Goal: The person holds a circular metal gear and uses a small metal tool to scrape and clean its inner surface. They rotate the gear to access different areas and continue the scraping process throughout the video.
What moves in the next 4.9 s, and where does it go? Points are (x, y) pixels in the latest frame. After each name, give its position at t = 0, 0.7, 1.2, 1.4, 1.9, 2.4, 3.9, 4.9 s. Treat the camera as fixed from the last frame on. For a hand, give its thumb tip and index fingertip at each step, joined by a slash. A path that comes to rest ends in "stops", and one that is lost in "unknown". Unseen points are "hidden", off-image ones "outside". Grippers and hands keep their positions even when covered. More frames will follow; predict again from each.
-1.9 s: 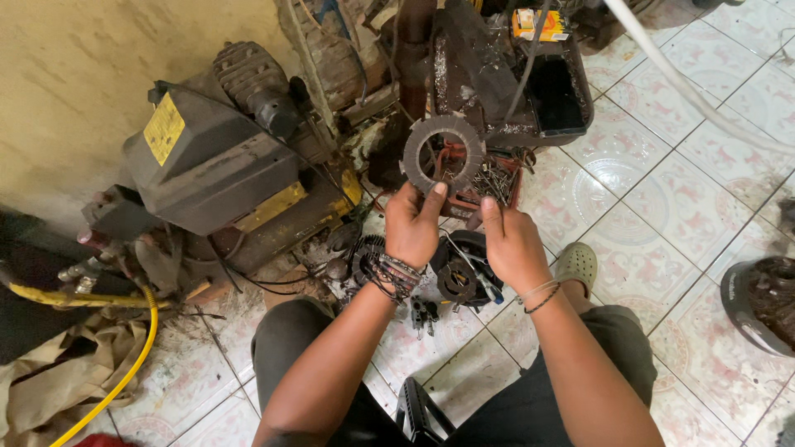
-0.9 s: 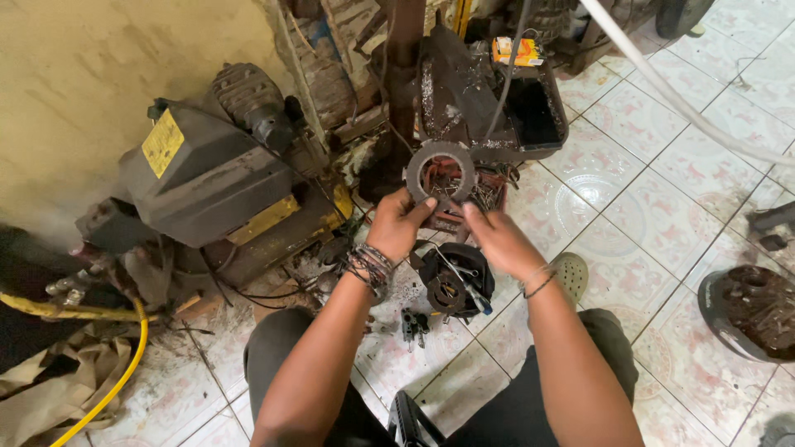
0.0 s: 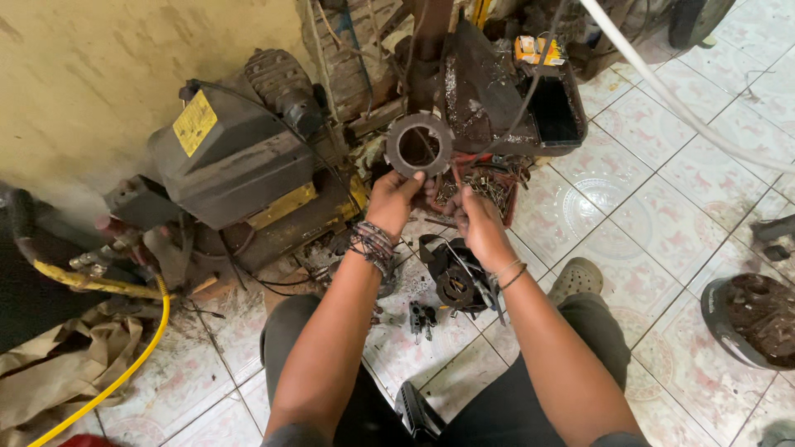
grey toothed metal clutch ring: (419, 147) (460, 151) (454, 148) (462, 149) (465, 155) (456, 151) (457, 160) (420, 141)
thin orange-tipped hacksaw blade: (461, 186) (511, 176) (490, 190) (488, 192) (482, 191) (477, 189) (474, 194) (458, 202)
left hand: (421, 174)/(428, 178) (462, 179)/(464, 179) (459, 180)/(466, 181) (467, 179)/(472, 180) (467, 186)/(468, 182) (461, 182)/(463, 177) (460, 191)/(462, 188) (427, 166)/(431, 163)
right hand: (469, 188)/(445, 213) (485, 177)/(483, 196) (497, 190)/(484, 232) (504, 191)/(489, 232) (497, 193)/(484, 227) (490, 191)/(481, 218) (484, 194)/(471, 213) (472, 204)/(463, 219)

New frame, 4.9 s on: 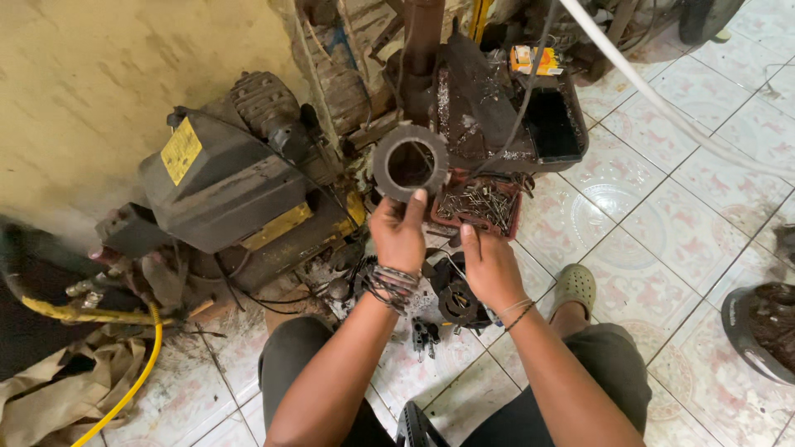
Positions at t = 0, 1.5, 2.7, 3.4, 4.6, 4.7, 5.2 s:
grey toothed metal clutch ring: (411, 164) (440, 179) (466, 173) (464, 187) (460, 200) (461, 200) (447, 195)
thin orange-tipped hacksaw blade: (455, 223) (452, 199) (527, 226) (491, 236) (475, 225) stops
left hand: (419, 190)/(423, 186) (444, 208)/(446, 213) (463, 208)/(460, 214) (457, 223)/(454, 229) (460, 226)/(462, 237) (454, 230)/(455, 240) (452, 222)/(456, 231)
right hand: (469, 227)/(461, 241) (478, 236)/(458, 204) (530, 246)/(535, 210) (491, 253)/(490, 214) (489, 251)/(473, 218) (488, 254)/(474, 223) (485, 260)/(470, 227)

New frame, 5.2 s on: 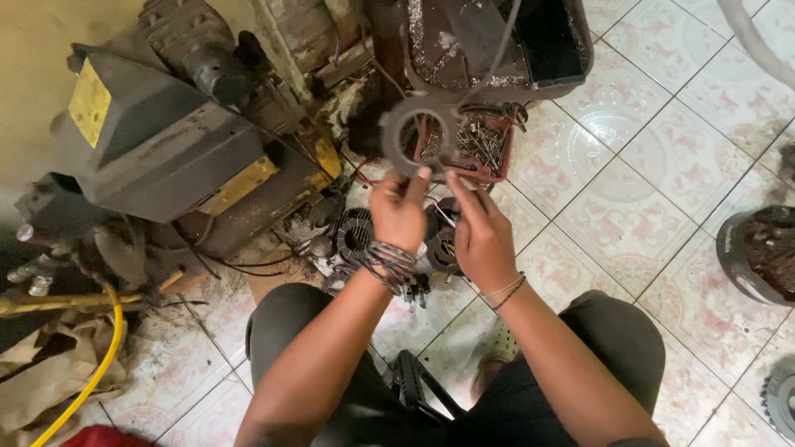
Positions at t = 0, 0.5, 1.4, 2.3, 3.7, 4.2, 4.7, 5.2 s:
grey toothed metal clutch ring: (420, 137) (411, 133) (419, 144) (407, 128) (384, 124) (406, 135) (413, 144) (397, 132)
thin orange-tipped hacksaw blade: (450, 175) (450, 181) (448, 177) (443, 179) (434, 183) (442, 182) (440, 182) (446, 177)
left hand: (428, 169)/(433, 179) (409, 171)/(410, 187) (420, 179)/(421, 191) (410, 167)/(411, 184) (388, 163)/(393, 178) (407, 173)/(411, 187) (418, 175)/(419, 194) (401, 169)/(405, 182)

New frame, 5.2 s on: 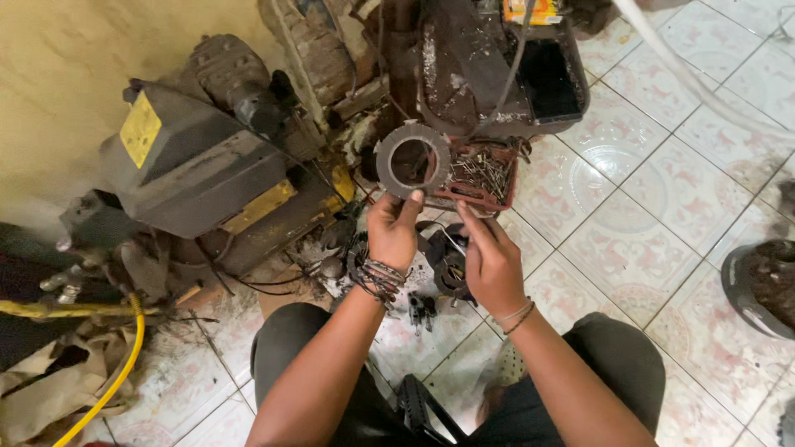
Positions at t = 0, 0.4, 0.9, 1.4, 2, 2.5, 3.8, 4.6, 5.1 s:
grey toothed metal clutch ring: (412, 161) (422, 166) (433, 173) (426, 167) (445, 179) (425, 167) (434, 179) (425, 176) (401, 163)
thin orange-tipped hacksaw blade: (457, 202) (459, 205) (458, 202) (459, 205) (462, 206) (489, 205) (463, 209) stops
left hand: (415, 195)/(418, 207) (419, 199)/(420, 215) (437, 203)/(436, 218) (433, 203)/(430, 223) (446, 215)/(442, 230) (435, 199)/(438, 216) (437, 213)/(438, 209) (437, 206)/(439, 195) (416, 188)/(420, 188)
right hand: (476, 234)/(459, 202) (480, 236)/(462, 204) (480, 235)/(461, 203) (481, 238)/(463, 206) (479, 235)/(461, 201) (489, 226)/(491, 194) (481, 237)/(466, 209) stops

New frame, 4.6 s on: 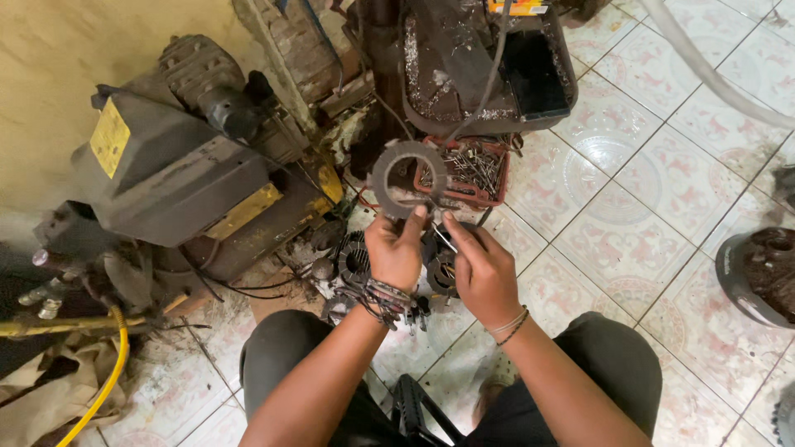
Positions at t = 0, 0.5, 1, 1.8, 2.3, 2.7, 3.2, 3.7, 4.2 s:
grey toothed metal clutch ring: (409, 179) (384, 167) (411, 166) (396, 173) (394, 168) (405, 180) (367, 164) (383, 168) (412, 163)
thin orange-tipped hacksaw blade: (443, 216) (448, 215) (474, 237) (456, 241) (426, 225) (430, 218) (427, 219) (439, 225) (486, 257)
left hand: (422, 209)/(424, 197) (400, 191)/(404, 191) (410, 192)/(416, 199) (397, 210)/(405, 210) (393, 203)/(402, 210) (406, 209)/(416, 214) (381, 194)/(392, 203) (388, 200)/(397, 200) (412, 196)/(419, 200)
right hand: (467, 244)/(445, 216) (466, 246)/(448, 216) (477, 253)/(472, 215) (467, 261)/(454, 223) (454, 265)/(427, 223) (458, 256)/(430, 213) (455, 255)/(427, 217) (461, 260)/(438, 221) (485, 261)/(496, 212)

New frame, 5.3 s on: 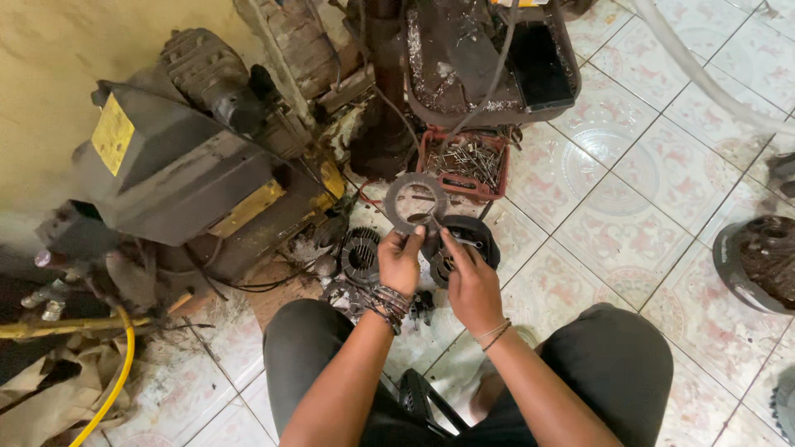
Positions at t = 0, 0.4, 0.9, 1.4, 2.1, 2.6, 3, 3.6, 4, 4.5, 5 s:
grey toothed metal clutch ring: (415, 204) (425, 211) (420, 212) (382, 190) (406, 195) (419, 203) (383, 188) (439, 213) (418, 201) (411, 197) (382, 191)
thin orange-tipped hacksaw blade: (441, 228) (441, 229) (441, 234) (441, 236) (443, 238) (440, 231) (440, 241) (445, 228) (458, 227) (443, 234) (437, 242)
left hand: (419, 231)/(422, 242) (427, 234)/(423, 258) (421, 235)/(422, 256) (388, 219)/(394, 221) (408, 225)/(414, 223) (420, 231)/(426, 231) (387, 219)/(396, 224) (425, 232)/(431, 225) (417, 228)/(426, 221) (415, 223)/(420, 230) (389, 215)/(401, 223)
right hand: (460, 266)/(443, 229) (455, 266)/(440, 231) (459, 270)/(441, 234) (462, 274)/(443, 241) (464, 272)/(445, 241) (465, 266)/(443, 235) (465, 275)/(441, 244) (470, 261)/(445, 231) (477, 260)/(464, 228) (469, 270)/(447, 234) (463, 274)/(436, 245)

